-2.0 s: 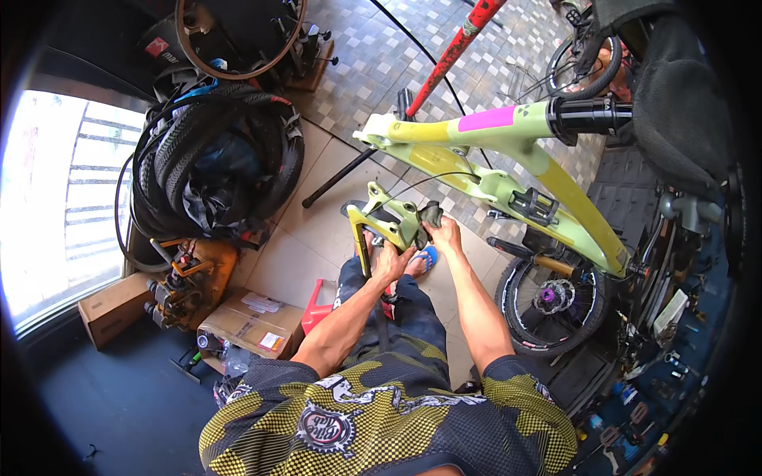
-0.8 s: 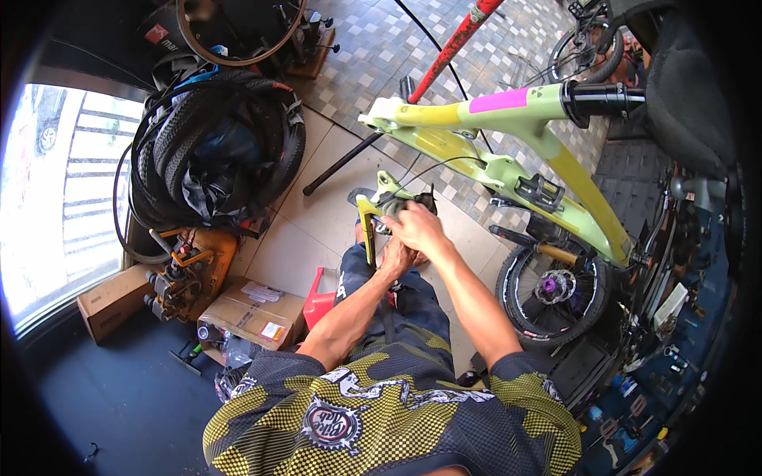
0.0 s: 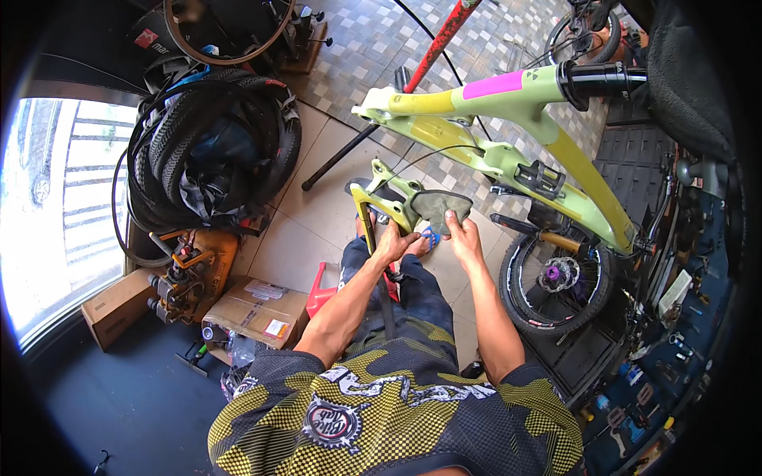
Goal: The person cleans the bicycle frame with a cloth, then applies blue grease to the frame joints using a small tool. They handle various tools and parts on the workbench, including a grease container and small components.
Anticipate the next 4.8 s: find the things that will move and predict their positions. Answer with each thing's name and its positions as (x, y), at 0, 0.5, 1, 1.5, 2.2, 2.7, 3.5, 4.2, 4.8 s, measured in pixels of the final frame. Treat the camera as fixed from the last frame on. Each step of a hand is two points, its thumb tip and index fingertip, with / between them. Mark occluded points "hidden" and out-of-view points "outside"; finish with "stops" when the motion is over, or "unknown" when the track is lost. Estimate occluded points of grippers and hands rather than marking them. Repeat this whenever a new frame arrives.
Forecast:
small olive-grey rag: (438, 207) (405, 192) (432, 198) (405, 188) (393, 195) (402, 203) (369, 128) (371, 168) (380, 170)
left hand: (420, 234)/(403, 218) (413, 233)/(406, 219) (419, 235)/(403, 214) (419, 237)/(405, 216) (427, 237)/(422, 220) (427, 241)/(410, 224) (433, 232)/(428, 230) (439, 224)/(421, 231) (439, 227)/(421, 233)
right hand: (447, 211)/(441, 222) (395, 216)/(402, 201) (426, 203)/(430, 210) (402, 200)/(408, 209) (393, 218)/(400, 210) (409, 220)/(408, 213) (374, 160)/(397, 159) (383, 164)/(384, 158) (382, 176)/(391, 161)

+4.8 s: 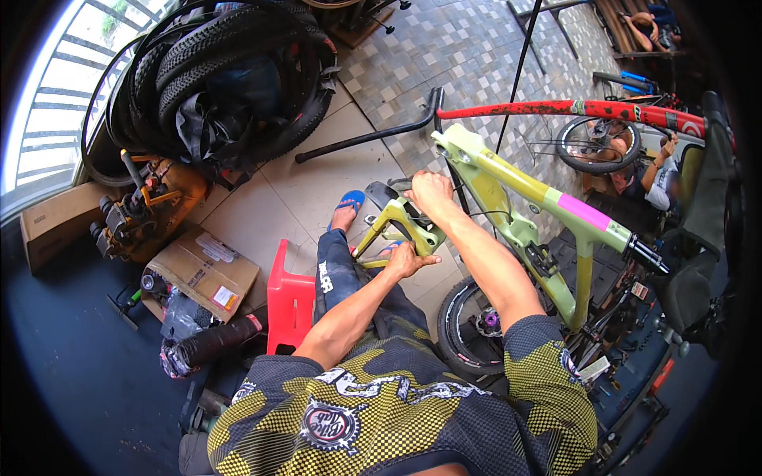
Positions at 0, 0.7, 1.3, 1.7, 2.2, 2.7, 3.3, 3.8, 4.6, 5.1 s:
small olive-grey rag: (410, 189) (409, 194) (453, 183) (405, 185) (434, 136) (380, 202) (375, 195) (377, 197) (405, 130) (406, 182)
right hand: (410, 196)/(423, 185) (419, 193)/(421, 187) (467, 175)/(466, 156) (418, 185)/(422, 178) (446, 146)/(453, 138) (381, 213)/(394, 203) (387, 208)/(390, 185) (389, 208)/(389, 185) (392, 172)/(407, 128) (418, 186)/(422, 178)

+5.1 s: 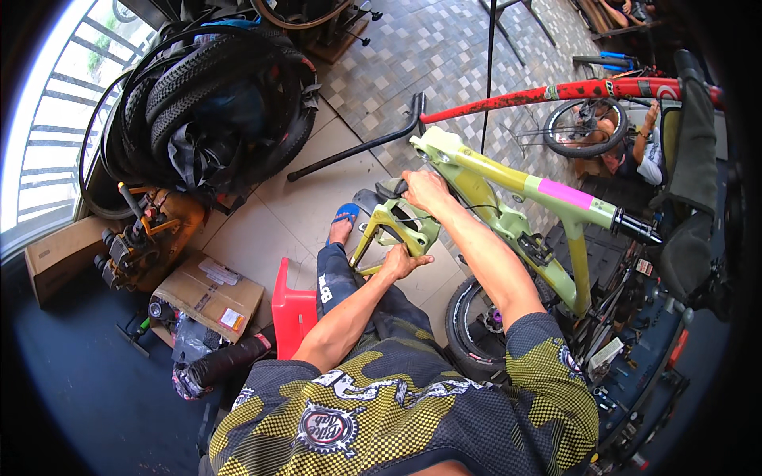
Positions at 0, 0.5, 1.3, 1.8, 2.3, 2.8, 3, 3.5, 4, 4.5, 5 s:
small olive-grey rag: (393, 189) (395, 159) (385, 186) (383, 178) (395, 173) (461, 302) (453, 319) (443, 355) (437, 372) (554, 410) hidden
yellow-green bicycle rear swingarm: (394, 227) (393, 227) (391, 227) (385, 222) (376, 201) (392, 190) (404, 189) (425, 190) stops
left hand: (433, 259)/(415, 252) (432, 257)/(411, 256) (433, 259)/(410, 255) (430, 251)/(410, 245) (408, 232)/(386, 218) (401, 215)/(394, 197) (413, 213)/(404, 198) (435, 287)/(429, 271) (428, 291)/(413, 286) (469, 316)/(459, 310) (480, 336)/(472, 332)
right hand: (405, 191)/(408, 183) (396, 187)/(413, 180) (394, 193)/(398, 183) (395, 185)/(397, 177) (419, 206)/(422, 189) (463, 314)/(466, 313) (457, 334)/(462, 331) (439, 362)/(438, 362) (443, 373)/(441, 372) (553, 412)/(548, 415) (563, 398)/(562, 401)

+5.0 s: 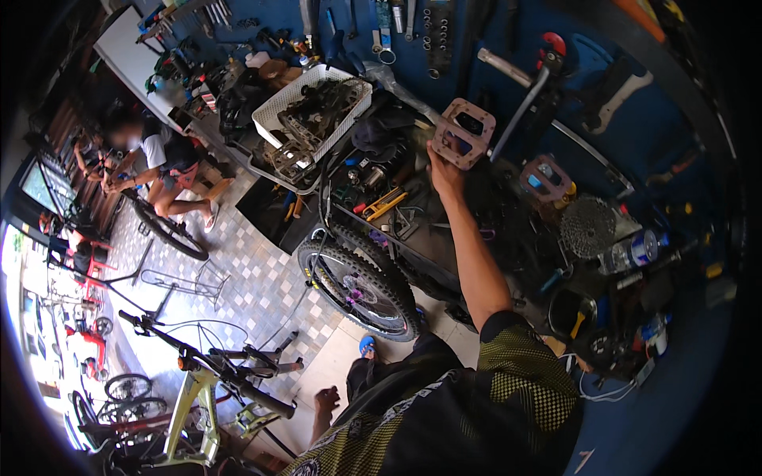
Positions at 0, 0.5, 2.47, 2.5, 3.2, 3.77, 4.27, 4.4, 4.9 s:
dark blue-grey cloth: (381, 133) (373, 136) outside outside outside (206, 453) (210, 459) (211, 461) (199, 457)
left hand: (336, 383)/(336, 389) (366, 396)/(368, 401) outside outside outside (187, 474)/(185, 471) (178, 459)/(180, 451) stops
right hand: (421, 151)/(435, 138) (383, 148)/(395, 139) outside outside (220, 461)/(237, 466) (203, 454)/(200, 451) (202, 457)/(201, 452) (203, 458)/(205, 454) (184, 435)/(177, 435)

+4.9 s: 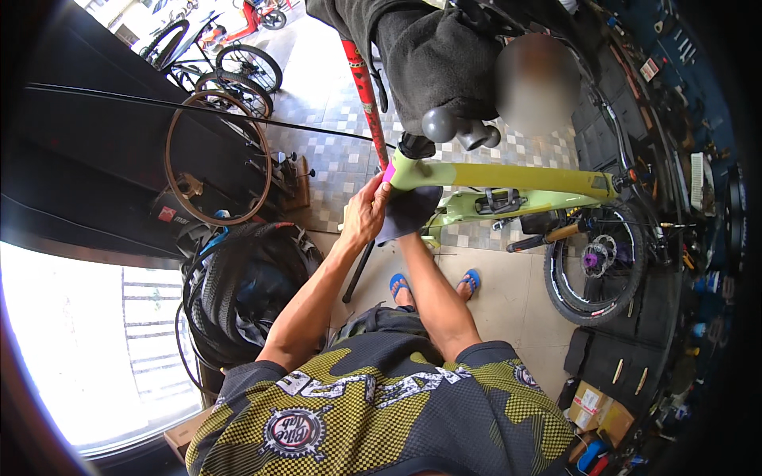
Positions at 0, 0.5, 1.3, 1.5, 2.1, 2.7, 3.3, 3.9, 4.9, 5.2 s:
dark blue-grey cloth: (408, 212) (394, 231) (426, 216) (421, 216) (423, 211) (390, 201) (422, 254) (330, 234) (407, 199) (443, 194)
left hand: (387, 182)/(385, 171) (387, 183)/(385, 172) (363, 169)/(385, 166) (357, 175)/(381, 173) (350, 176)/(374, 170) (290, 267)/(308, 259) (423, 278)/(426, 283) (350, 217)/(348, 207) (413, 213)/(419, 210) (436, 192)/(454, 209)
right hand: (424, 171)/(412, 159) (391, 198)/(387, 194) (411, 189)/(420, 177) (406, 195)/(411, 188) (403, 194)/(403, 181) (383, 190)/(417, 173) (407, 256)/(420, 243) (408, 264)/(410, 239) (513, 131)/(522, 145) (530, 138)/(534, 149)

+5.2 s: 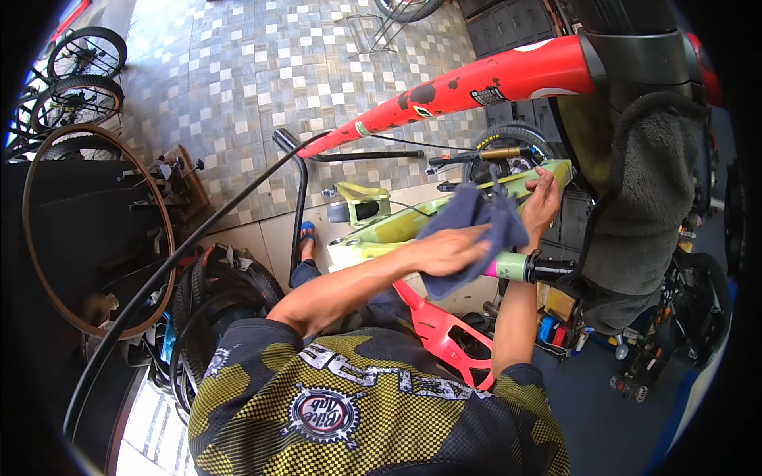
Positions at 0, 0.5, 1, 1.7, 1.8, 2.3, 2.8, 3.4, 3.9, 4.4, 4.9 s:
dark blue-grey cloth: (473, 234) (394, 237) (417, 238) (435, 209) (421, 230) (367, 248) (395, 323) (391, 322) (390, 318) (436, 293) (462, 307)
left hand: (481, 247)/(479, 242) (408, 244)/(408, 240) (447, 246)/(442, 237) (441, 253)/(454, 239) (439, 253)/(449, 241) (384, 251)/(387, 244) (398, 332)/(397, 318) (398, 302)/(392, 310) (395, 329)/(374, 305) (442, 292)/(438, 289) (470, 277)/(465, 292)
right hand: (549, 173)/(537, 168) (530, 172)/(524, 175) (527, 167)/(520, 171) (540, 168)/(531, 161) (554, 173)/(541, 161) (484, 275)/(473, 273) (421, 306)/(401, 293) (396, 323)/(404, 297) (396, 318)/(404, 314) (424, 313)/(456, 298) (460, 326)/(474, 301)

